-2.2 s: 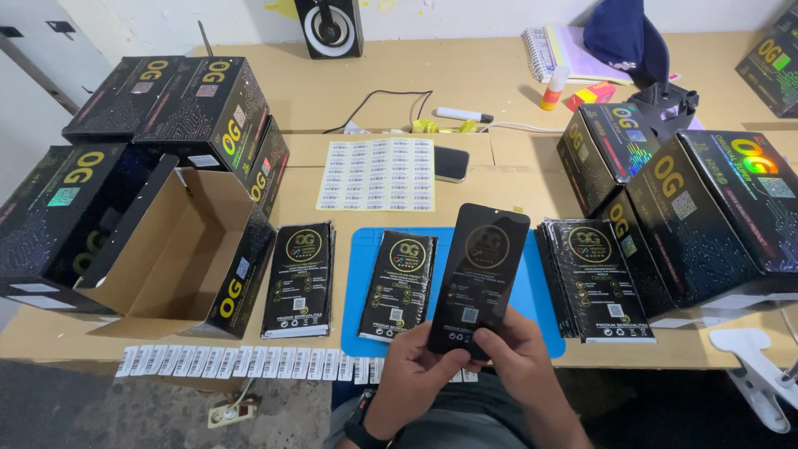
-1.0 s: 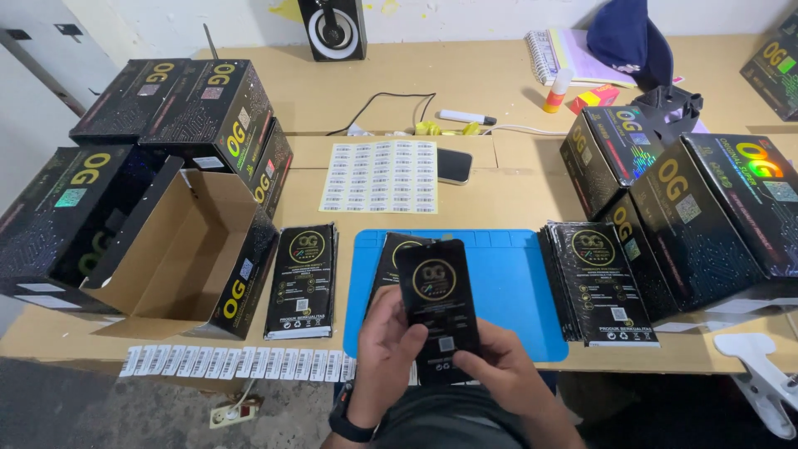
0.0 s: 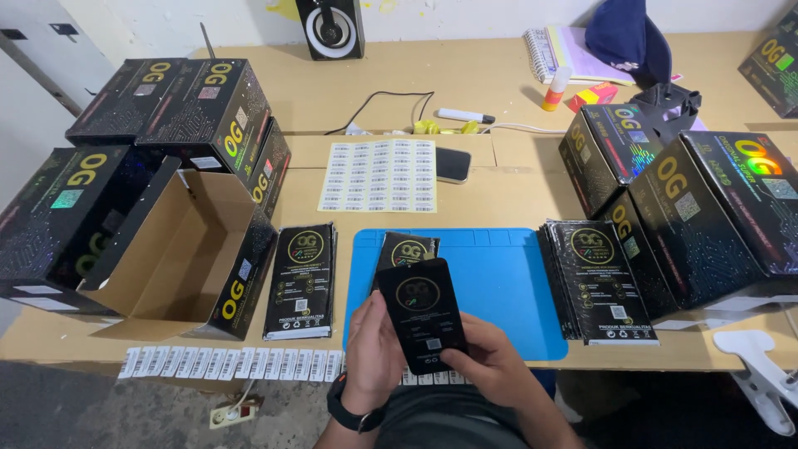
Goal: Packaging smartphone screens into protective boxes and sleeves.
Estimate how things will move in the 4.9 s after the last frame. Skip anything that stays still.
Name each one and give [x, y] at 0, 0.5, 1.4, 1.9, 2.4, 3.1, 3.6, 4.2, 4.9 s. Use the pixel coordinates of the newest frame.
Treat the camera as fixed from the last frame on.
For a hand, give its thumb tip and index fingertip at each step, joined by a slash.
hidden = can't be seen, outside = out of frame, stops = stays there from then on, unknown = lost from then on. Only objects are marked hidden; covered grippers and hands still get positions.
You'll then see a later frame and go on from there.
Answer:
phone screen with printed film and orange flex cable: [424, 316] [440, 284] [417, 298] [447, 314] [471, 326] [453, 313] [440, 302] [427, 301] [503, 294]
white barcode sticker: [471, 373] [471, 373] [472, 369] [522, 355] [481, 304] [457, 291] [444, 280] [427, 281] hidden
left hand: [375, 294]/[403, 273] [452, 340]/[432, 278] [424, 356]/[437, 296] [442, 376]/[465, 319] [466, 396]/[487, 345] [451, 369]/[469, 314] [449, 349]/[446, 292] [445, 350]/[445, 296] [498, 344]/[491, 287]
right hand: [442, 350]/[427, 344] [443, 353]/[445, 306] [508, 401]/[473, 377] [543, 371]/[553, 379] [475, 305]/[514, 330] [500, 332]/[528, 334] [557, 386]/[521, 373] [516, 411]/[492, 408] [497, 330]/[491, 291]

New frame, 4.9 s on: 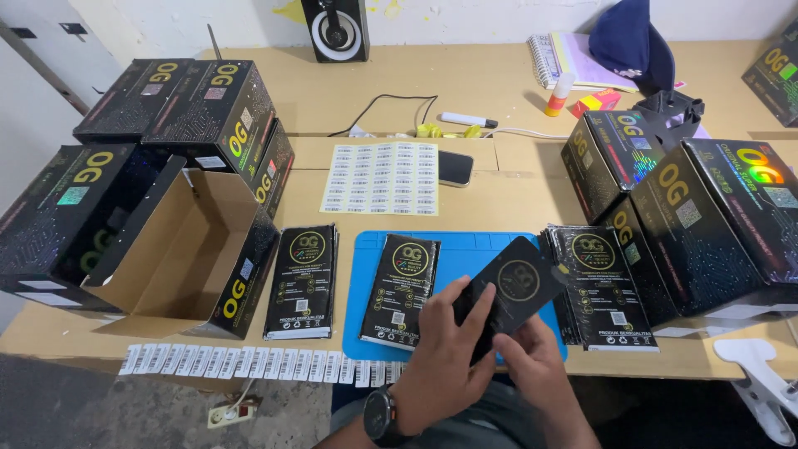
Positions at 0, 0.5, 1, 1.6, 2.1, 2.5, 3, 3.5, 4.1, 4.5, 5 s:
phone screen with printed film and orange flex cable: [505, 297] [530, 299] [527, 302] [529, 306] [537, 308] [538, 309] [541, 307] [537, 303] [532, 303] [548, 297] [530, 308]
black OG protective sleeve: [399, 291] [402, 288] [416, 306] [414, 325] [410, 339] [414, 337] [410, 339] [414, 335] [416, 336] [427, 328] [437, 326]
left hand: [500, 347]/[494, 290] [446, 343]/[420, 287] [394, 350]/[419, 295] [424, 354]/[407, 277] [414, 365]/[434, 304] [424, 364]/[443, 303] [417, 364]/[434, 301] [436, 368]/[446, 298] [443, 362]/[455, 300] [455, 355]/[464, 299] [475, 351]/[468, 288]
right hand: [499, 333]/[493, 294] [524, 312]/[519, 304] [522, 317]/[519, 296] [525, 321]/[521, 305] [536, 321]/[537, 301] [534, 322]/[534, 305] [535, 320]/[535, 301] [523, 319]/[518, 316] [516, 321]/[511, 315] [528, 314]/[528, 298] [523, 326]/[509, 296]

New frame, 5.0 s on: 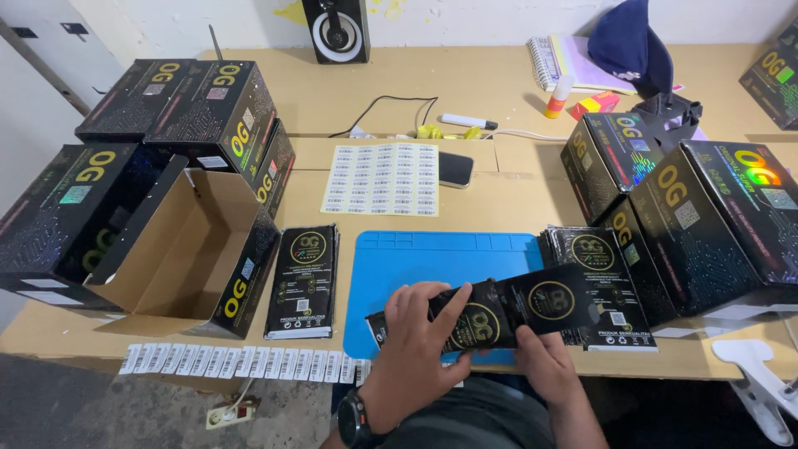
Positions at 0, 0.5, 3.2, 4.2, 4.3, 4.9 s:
phone screen with printed film and orange flex cable: [530, 308] [514, 324] hidden hidden hidden hidden
black OG protective sleeve: [440, 324] [451, 331] [305, 280] stops
black OG protective sleeve: [605, 287] [605, 287] [477, 364] [484, 359] stops
left hand: [476, 350]/[470, 288] [484, 363]/[465, 289] [405, 400]/[417, 382] unknown
right hand: [524, 326]/[510, 297] [512, 370]/[503, 323] [555, 357]/[552, 360] [522, 369]/[502, 362] [523, 368]/[508, 371] [527, 369]/[519, 369]

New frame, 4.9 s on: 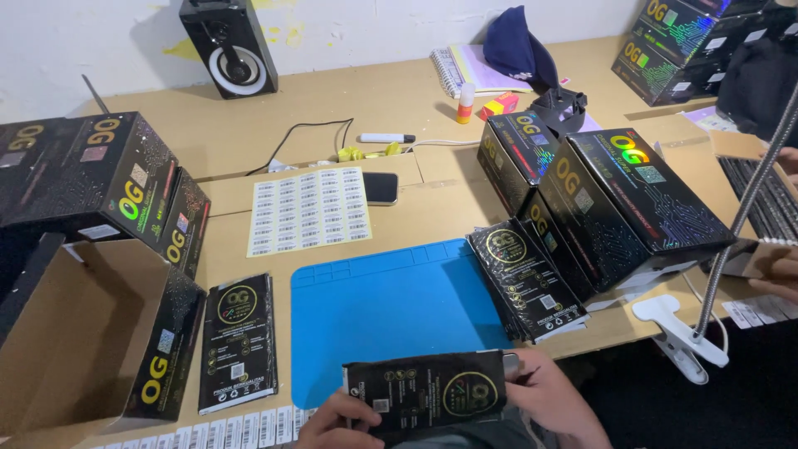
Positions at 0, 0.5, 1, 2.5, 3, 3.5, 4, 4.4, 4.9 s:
black OG protective sleeve: [425, 394] [360, 345] [384, 304] stops
phone screen with printed film and orange flex cable: [510, 367] [531, 351] [496, 387] [356, 298] [341, 295] [352, 296] [365, 300] [362, 291] [355, 291]
left hand: [371, 444]/[383, 439] [298, 383]/[315, 382] [376, 397]/[389, 338] [353, 402]/[336, 284] [353, 403]/[314, 287] [391, 371]/[329, 285] [399, 360]/[352, 298] [391, 348]/[362, 297] [385, 342]/[351, 297]
right hand: [478, 381]/[471, 383] [565, 359]/[555, 342] [511, 354]/[501, 311] outside/[390, 416] outside [406, 406]/[401, 378] [417, 373]/[421, 328] [401, 370]/[414, 281] [393, 357]/[404, 285]

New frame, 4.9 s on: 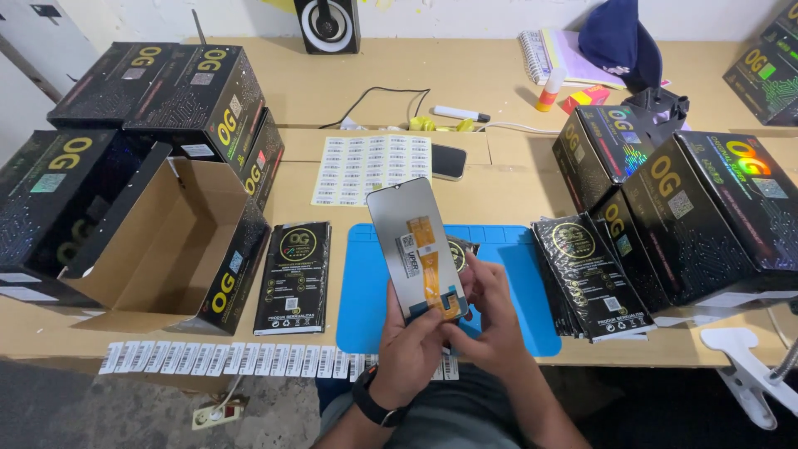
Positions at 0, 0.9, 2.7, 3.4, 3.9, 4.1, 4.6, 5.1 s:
phone screen with printed film and orange flex cable: [416, 253] [472, 278] [449, 249] [482, 273] [489, 284] [490, 282] [451, 253] [451, 254]
left hand: [437, 308]/[408, 260] [446, 336]/[449, 305] [442, 324]/[430, 276] [452, 337]/[455, 297] [460, 350]/[461, 303] [461, 348]/[462, 304] [445, 324]/[433, 285] [446, 325]/[434, 284]
right hand: [444, 322]/[468, 255] [485, 298]/[475, 276] outside/[577, 448] [530, 275]/[531, 251] [537, 280]/[517, 256] [558, 262]/[556, 233] [470, 316]/[449, 289] [453, 320]/[441, 289]

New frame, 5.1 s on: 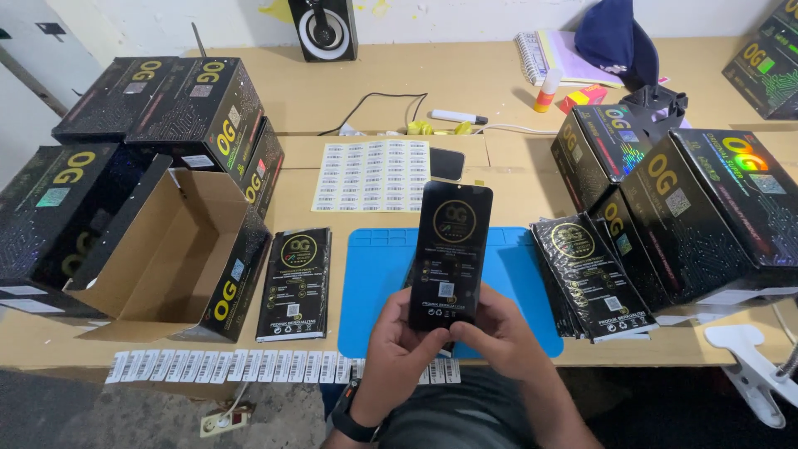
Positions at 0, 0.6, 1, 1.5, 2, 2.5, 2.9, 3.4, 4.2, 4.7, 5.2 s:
phone screen with printed film and orange flex cable: [450, 258] [420, 270] [398, 277] [394, 277] [408, 282] [422, 288] [456, 301] stops
white barcode sticker: [453, 372] [453, 372] [453, 372] [453, 372] [457, 376] [491, 356] [473, 299] [471, 287] [468, 278] stops
left hand: [446, 329]/[434, 288] [442, 333]/[420, 271] [400, 319]/[435, 303] [412, 328]/[431, 294] [424, 338]/[443, 300] [433, 340]/[451, 301] [452, 353]/[459, 320] [455, 357]/[463, 326] [460, 353]/[475, 333] [461, 354]/[469, 325] [462, 353]/[471, 323]
right hand: [453, 325]/[441, 294] [425, 345]/[421, 293] [482, 390]/[458, 350] [480, 411]/[451, 374] [489, 409]/[464, 387] [502, 356]/[496, 351] [475, 309]/[483, 293] [468, 293]/[480, 284] [462, 288]/[470, 266] [465, 283]/[473, 267] [465, 282]/[476, 270]

